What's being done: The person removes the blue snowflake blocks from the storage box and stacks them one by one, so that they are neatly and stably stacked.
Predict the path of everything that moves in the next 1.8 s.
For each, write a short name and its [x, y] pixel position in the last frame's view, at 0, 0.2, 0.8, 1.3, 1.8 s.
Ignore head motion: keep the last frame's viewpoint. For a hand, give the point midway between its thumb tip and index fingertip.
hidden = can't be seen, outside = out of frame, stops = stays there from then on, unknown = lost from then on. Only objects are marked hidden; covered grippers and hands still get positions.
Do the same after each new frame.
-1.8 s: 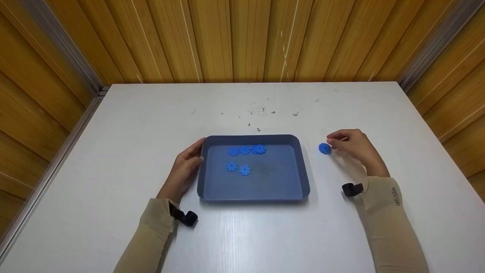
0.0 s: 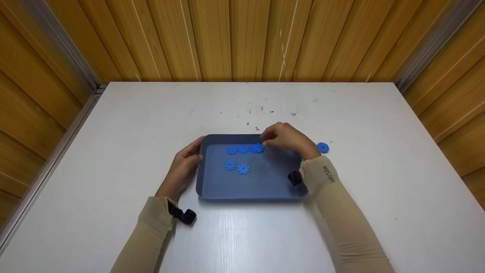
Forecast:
right hand: [266, 145] [263, 147] [260, 153] [262, 158] [265, 154]

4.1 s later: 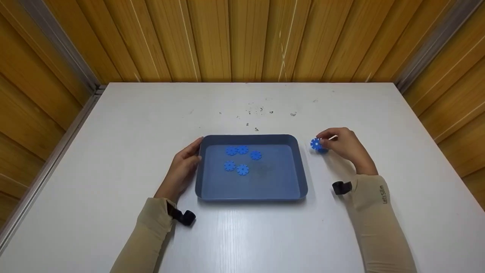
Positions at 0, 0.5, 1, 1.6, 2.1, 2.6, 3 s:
right hand: [324, 142] [330, 145] [332, 145] [331, 144] [326, 138] [309, 136] [292, 137]

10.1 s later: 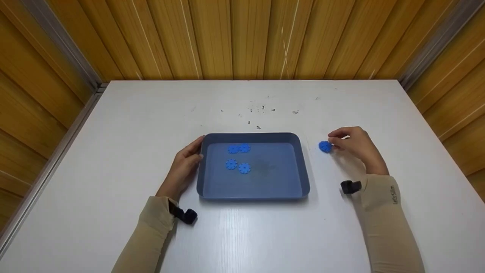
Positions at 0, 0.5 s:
right hand: [333, 141] [317, 134]

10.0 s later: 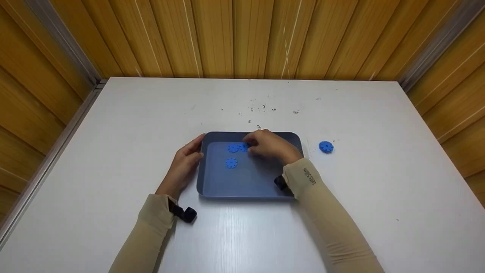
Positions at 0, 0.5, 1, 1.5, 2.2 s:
blue snowflake block: [244, 147] [245, 151] [249, 157] [254, 159] [264, 154]
right hand: [250, 149] [248, 154] [251, 161] [256, 159] [267, 152]

